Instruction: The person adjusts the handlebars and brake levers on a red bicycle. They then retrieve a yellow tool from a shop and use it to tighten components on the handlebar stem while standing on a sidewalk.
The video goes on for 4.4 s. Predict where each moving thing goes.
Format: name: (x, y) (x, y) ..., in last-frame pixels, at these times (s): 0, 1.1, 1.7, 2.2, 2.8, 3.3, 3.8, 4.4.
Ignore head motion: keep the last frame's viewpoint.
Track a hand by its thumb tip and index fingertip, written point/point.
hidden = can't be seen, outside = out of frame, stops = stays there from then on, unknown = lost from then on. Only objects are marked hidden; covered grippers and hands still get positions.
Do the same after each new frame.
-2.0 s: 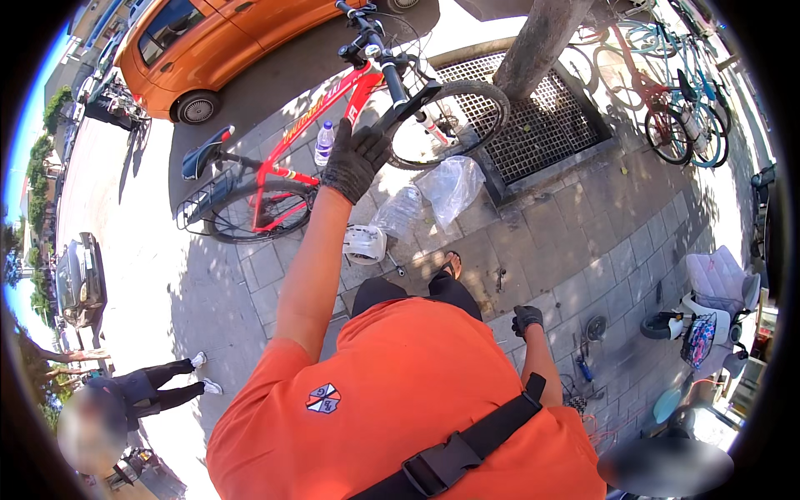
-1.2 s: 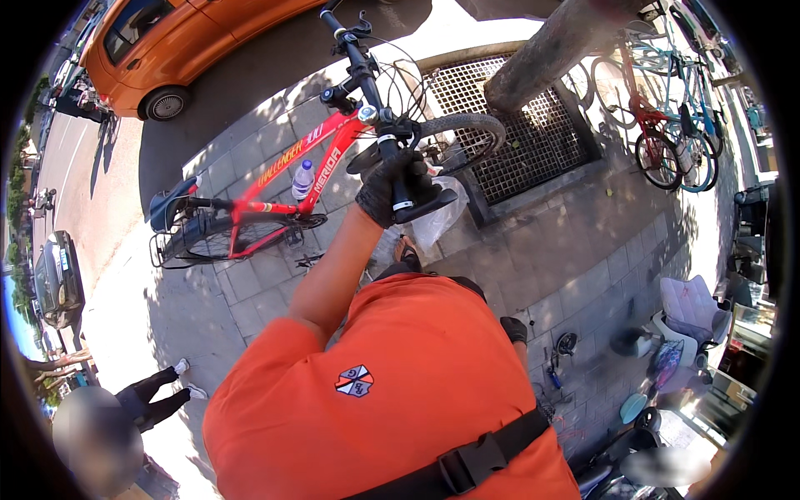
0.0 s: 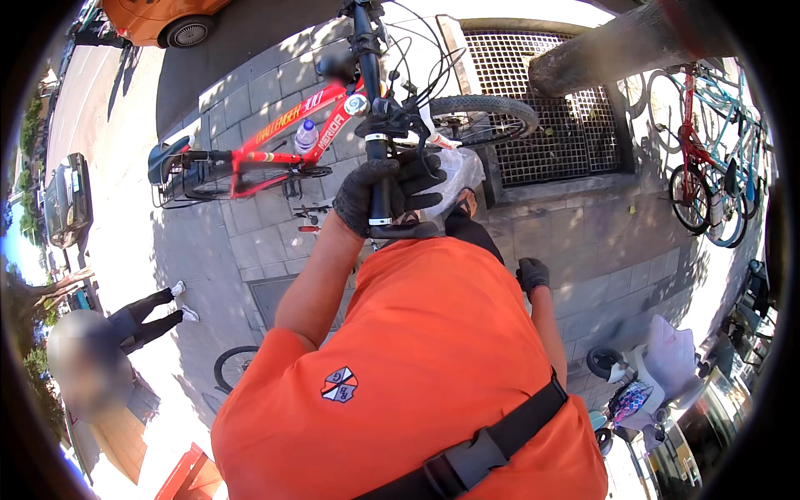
red Merida mountain bicycle: (306, 110) (318, 122) (308, 118) (287, 120) (302, 115) (335, 136) stops
left hand: (391, 164)/(424, 150) (439, 126)/(466, 102) (424, 96)/(447, 106) (443, 110)/(462, 104) (388, 204)/(398, 202) (331, 251)/(327, 234) (322, 254)/(318, 228) (339, 252)/(309, 216)
right hand: (521, 259)/(519, 260) (510, 265)/(510, 266) (504, 284)/(506, 284) (525, 263)/(524, 265) (527, 270)/(527, 272) (499, 258)/(499, 259) (510, 272)/(507, 275) (513, 263)/(511, 266)

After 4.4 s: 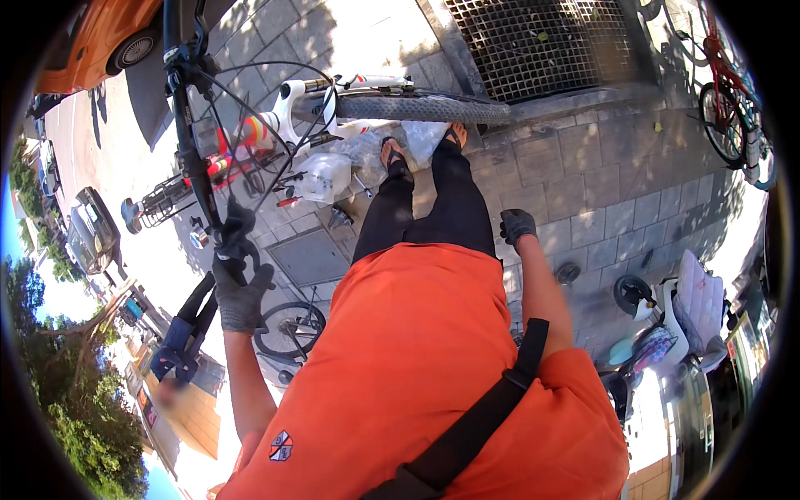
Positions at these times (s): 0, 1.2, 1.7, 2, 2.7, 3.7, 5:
red Merida mountain bicycle: (234, 147) (222, 150) (199, 174) (180, 189) (178, 191) (195, 198) (203, 182)
left hand: (266, 271)/(235, 243) (268, 272)/(232, 241) (264, 259)/(227, 231) (262, 260)/(230, 232) (262, 262)/(223, 232) (266, 261)/(235, 231) (255, 253)/(237, 229)
right hand: (501, 211)/(501, 212) (505, 205)/(503, 207) (325, 38)/outside (263, 9)/(203, 12) (275, 14)/(204, 17) outside outside

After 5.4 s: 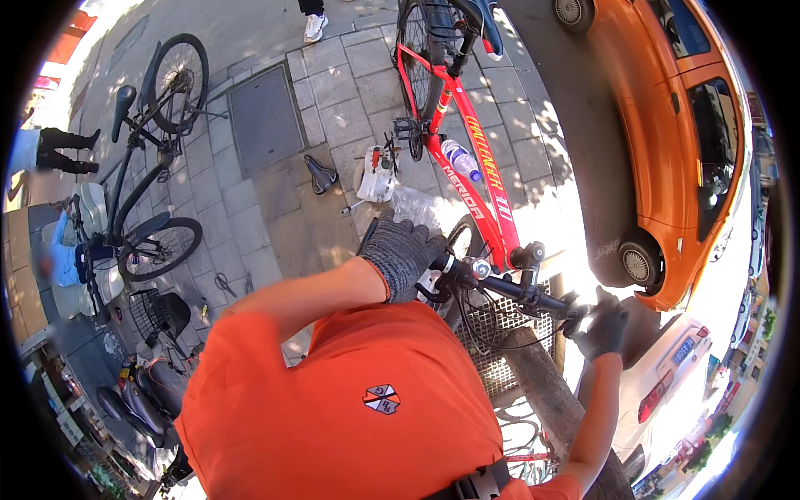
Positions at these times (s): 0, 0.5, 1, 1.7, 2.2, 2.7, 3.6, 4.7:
red Merida mountain bicycle: (485, 160) (517, 151) (535, 123) (560, 132) (560, 130) (554, 128) (604, 133) (552, 102)
left hand: (416, 287)/(434, 239) (414, 220)/(435, 170) (438, 170)/(458, 128) (431, 163)/(436, 113) (407, 166)/(411, 117) (408, 160)/(415, 115) (577, 250)/(558, 248) (628, 219)/(596, 250)
right hand: (575, 330)/(603, 288) (607, 255)/(616, 218) (618, 233)/(624, 202) (602, 220)/(613, 178) (606, 230)/(625, 189) (608, 228)/(625, 190) (623, 204)/(613, 197) (571, 120)/(561, 126)

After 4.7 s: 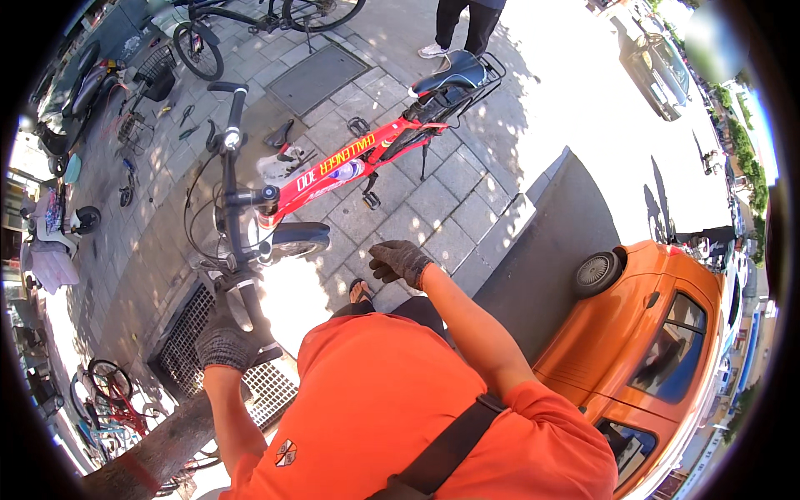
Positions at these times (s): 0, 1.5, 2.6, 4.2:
red Merida mountain bicycle: (325, 171) (324, 160) (333, 151) (326, 158)
left hand: (267, 324)/(219, 286) (210, 318)/(189, 326) (232, 342)/(202, 344) (253, 353)/(230, 364)
right hand: (373, 246)/(371, 251) (434, 45)/(445, 54) (450, 46)/(459, 55) (462, 34)/(462, 43)

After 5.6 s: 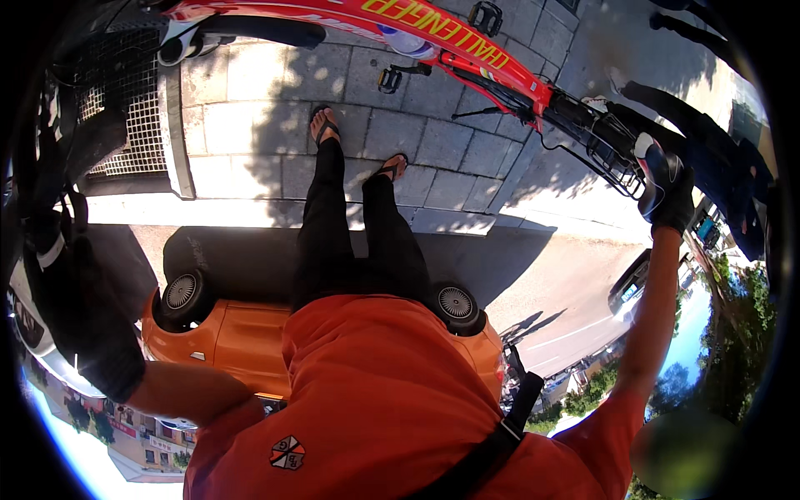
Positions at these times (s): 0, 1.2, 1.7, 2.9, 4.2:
red Merida mountain bicycle: (388, 15) outside outside (129, 237) (261, 29)
left hand: (84, 268)/(46, 256) (128, 245)/(89, 243) (112, 209)/(92, 206) (126, 253)/(105, 234) (99, 238)/(74, 232)
right hand: (674, 159)/(675, 152) (681, 115)/(662, 131) (674, 105)/(668, 116) outside unknown

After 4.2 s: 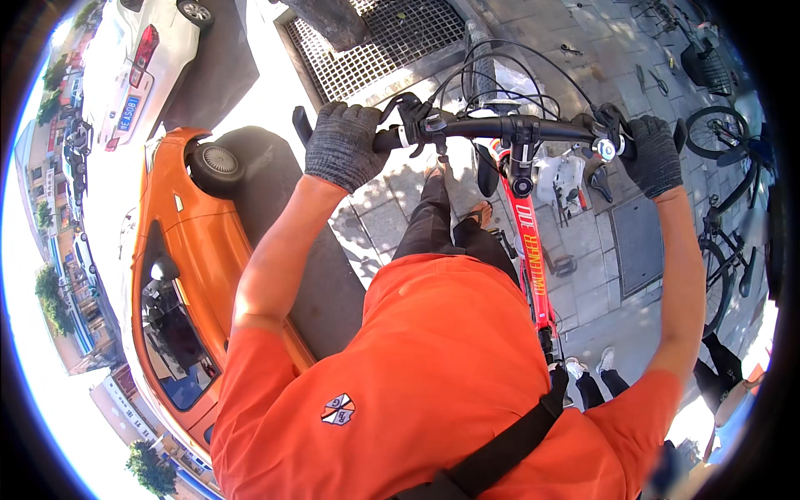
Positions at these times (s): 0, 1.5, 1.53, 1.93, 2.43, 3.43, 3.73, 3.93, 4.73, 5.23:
red Merida mountain bicycle: (525, 227) (545, 220) (546, 218) (547, 216) (550, 216) (520, 221) (520, 214) (519, 214) (512, 205) (519, 210)
left hand: (380, 140)/(376, 112) (373, 141)/(373, 127) (372, 141)/(373, 127) (379, 142)/(372, 122) (373, 145)/(370, 106) (386, 148)/(376, 111) (390, 146)/(383, 121) (395, 151)/(387, 120) (401, 169)/(386, 119) (393, 178)/(377, 129)
right hand: (631, 149)/(632, 121) (625, 147)/(629, 124) (625, 147)/(629, 124) (625, 143)/(630, 117) (622, 144)/(627, 100) (631, 139)/(629, 100) (636, 140)/(635, 121) (631, 145)/(637, 110) (629, 150)/(636, 97) (634, 135)/(628, 93)

